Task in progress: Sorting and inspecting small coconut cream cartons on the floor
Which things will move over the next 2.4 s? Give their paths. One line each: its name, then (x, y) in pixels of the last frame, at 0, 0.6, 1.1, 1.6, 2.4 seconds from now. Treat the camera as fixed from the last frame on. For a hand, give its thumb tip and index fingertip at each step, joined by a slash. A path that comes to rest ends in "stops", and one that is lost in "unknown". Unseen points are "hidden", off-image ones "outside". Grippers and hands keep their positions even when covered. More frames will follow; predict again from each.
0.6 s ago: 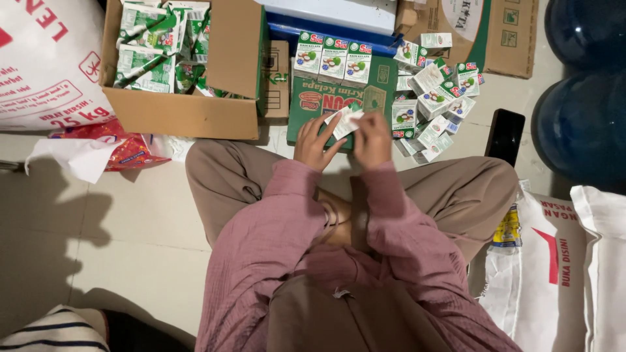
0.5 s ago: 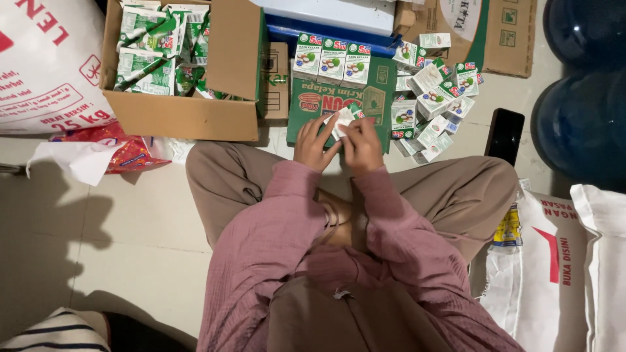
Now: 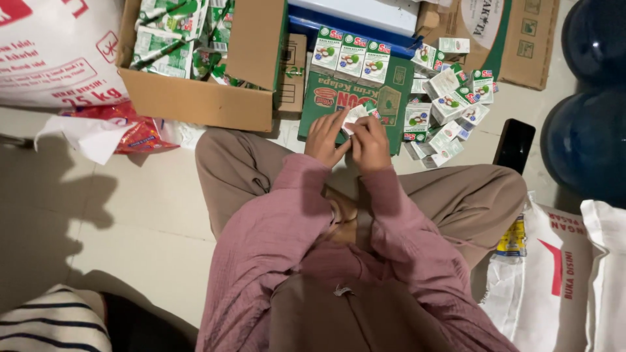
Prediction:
small white tissue: (349, 126) (346, 113) (340, 120) (364, 105) (372, 104)
left hand: (352, 140)/(349, 110) (349, 140)/(338, 103) (348, 139)/(327, 100) (355, 139)/(332, 101) (357, 137)/(347, 110)
right hand: (354, 129)/(349, 126) (349, 123)/(343, 119) (344, 125)/(339, 122) (364, 113)/(361, 108) (369, 112)/(368, 107)

